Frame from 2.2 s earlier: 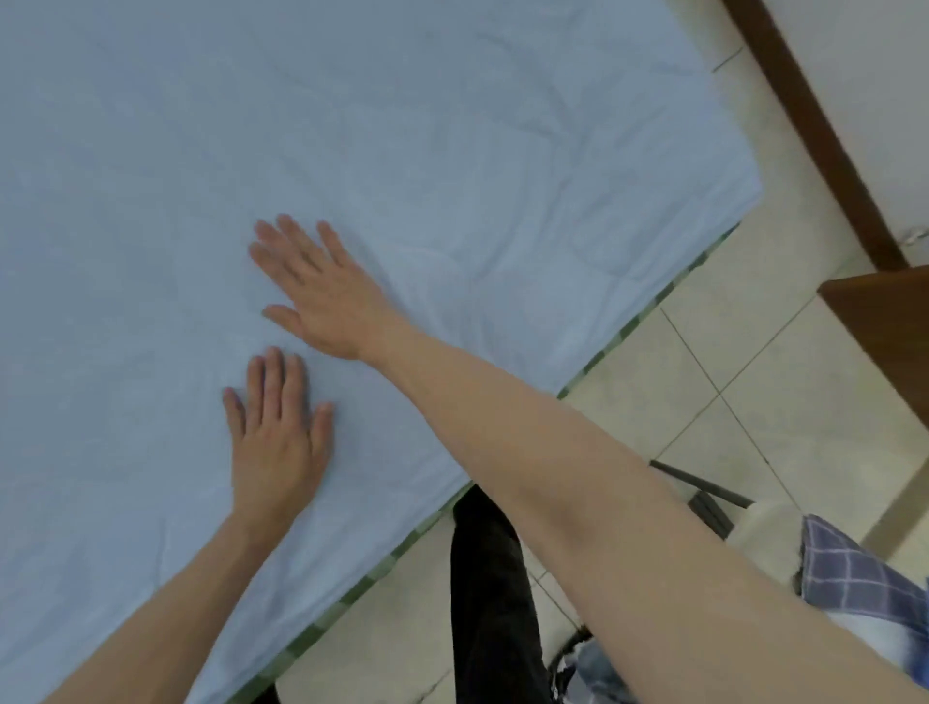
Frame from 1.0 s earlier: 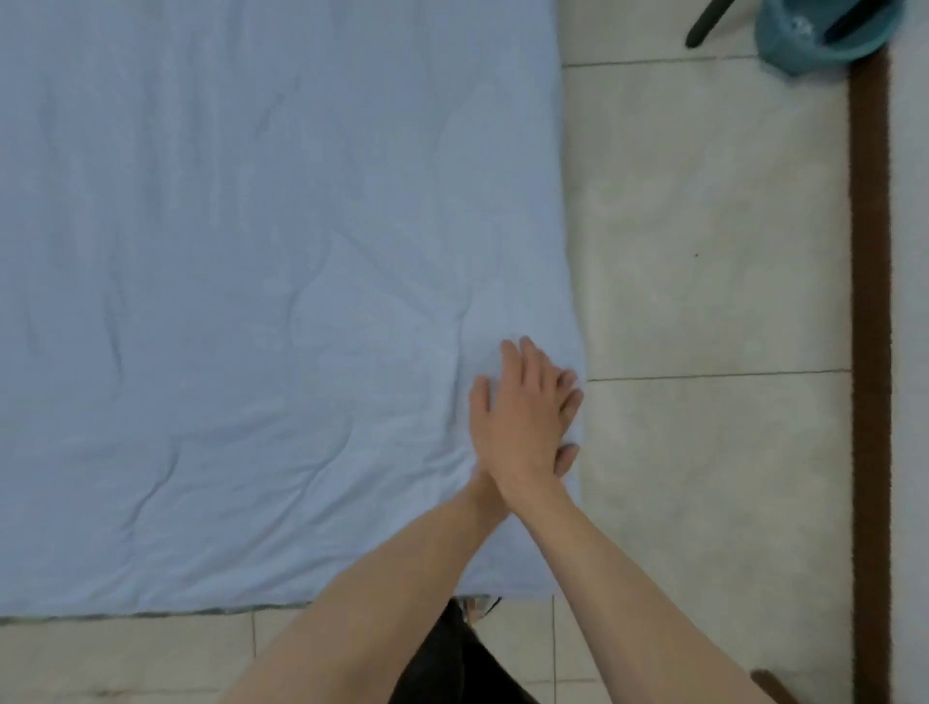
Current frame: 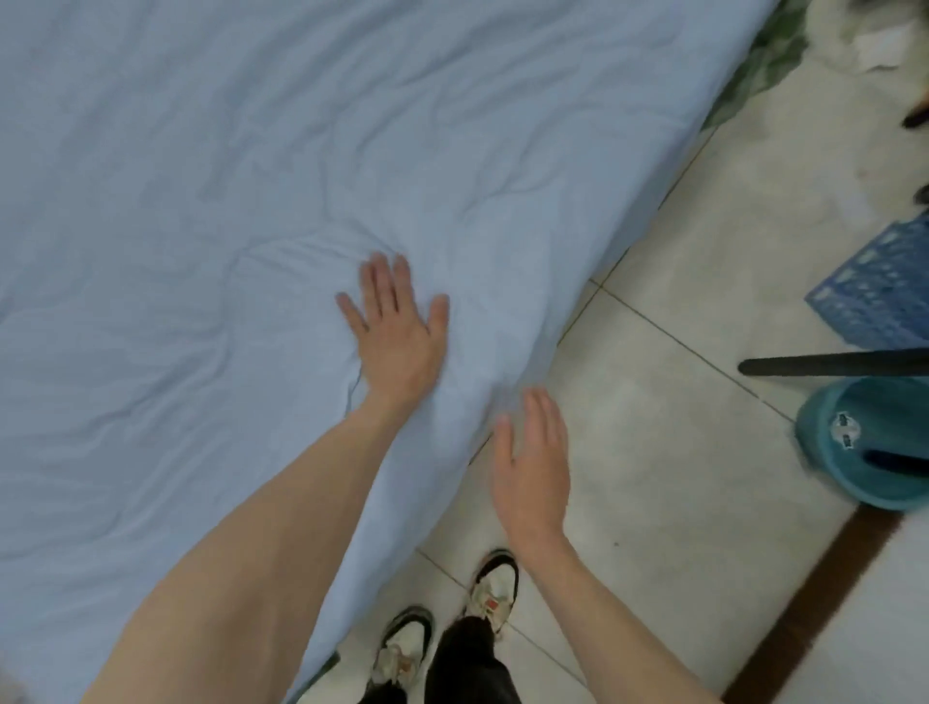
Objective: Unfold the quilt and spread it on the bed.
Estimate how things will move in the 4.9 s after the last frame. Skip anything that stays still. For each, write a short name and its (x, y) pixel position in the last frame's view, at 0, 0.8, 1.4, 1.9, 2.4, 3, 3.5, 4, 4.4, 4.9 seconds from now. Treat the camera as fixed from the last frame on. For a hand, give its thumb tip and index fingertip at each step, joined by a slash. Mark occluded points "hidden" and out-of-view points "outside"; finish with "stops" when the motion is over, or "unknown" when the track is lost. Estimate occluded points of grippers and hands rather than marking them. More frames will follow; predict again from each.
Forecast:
left hand: (435, 304)/(391, 270) (625, 189)/(626, 145) outside outside outside outside outside outside outside unknown
right hand: (505, 416)/(527, 384) (512, 17)/outside outside outside outside outside outside outside outside unknown

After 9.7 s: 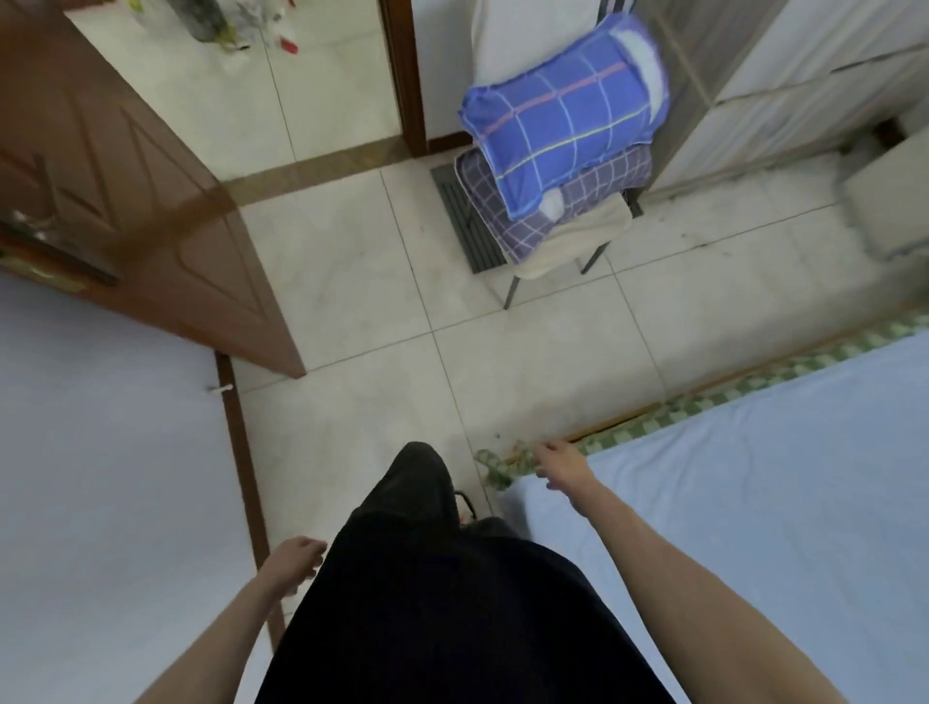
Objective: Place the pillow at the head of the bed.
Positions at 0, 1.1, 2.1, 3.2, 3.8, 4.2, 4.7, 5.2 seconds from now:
blue plaid pillow: (566, 113) outside outside outside outside outside outside outside
gray-purple checked pillow: (559, 203) (559, 203) (628, 192) outside outside outside outside outside
left hand: (320, 550)/(322, 567) (592, 78)/(558, 47) (602, 51)/(585, 52) outside outside outside outside outside
right hand: (539, 456)/(534, 468) (641, 149)/(634, 157) (624, 142)/(622, 159) outside outside outside outside outside

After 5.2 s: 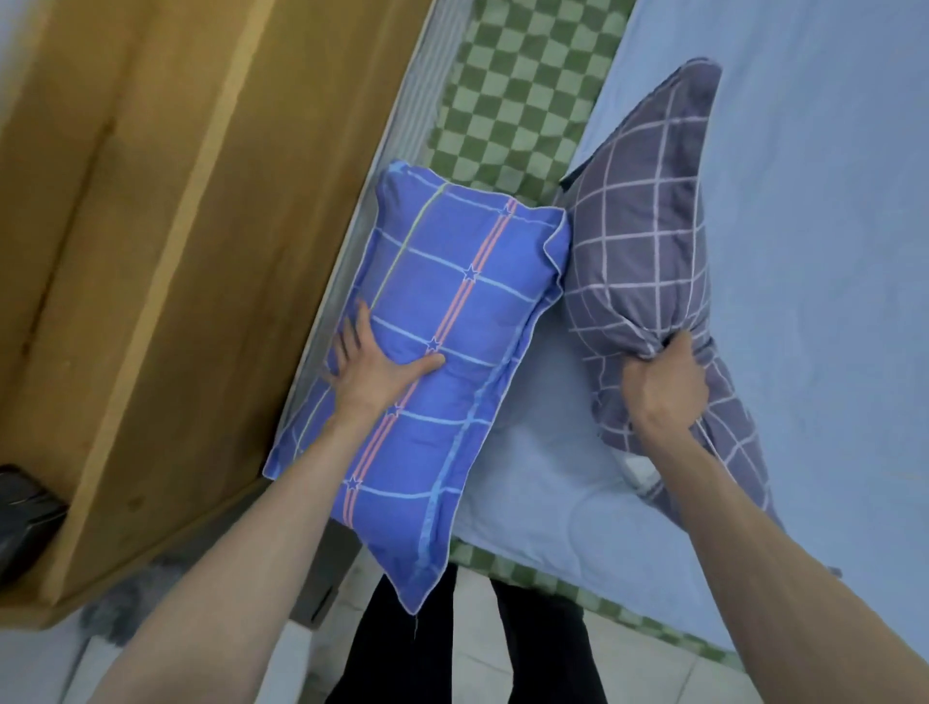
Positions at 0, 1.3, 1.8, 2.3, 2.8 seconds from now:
blue plaid pillow: (424, 363) (374, 311) stops
gray-purple checked pillow: (656, 312) (573, 350) (660, 107) (541, 2) (547, 33)
left hand: (440, 358)/(357, 309) (586, 390)/(542, 370) (605, 93)/(582, 74) (524, 94)/(496, 20) (527, 134)/(511, 77)
right hand: (644, 358)/(662, 355) (657, 388)/(653, 394) (682, 264)/(711, 215) (539, 54)/(582, 30) (557, 126)/(587, 118)

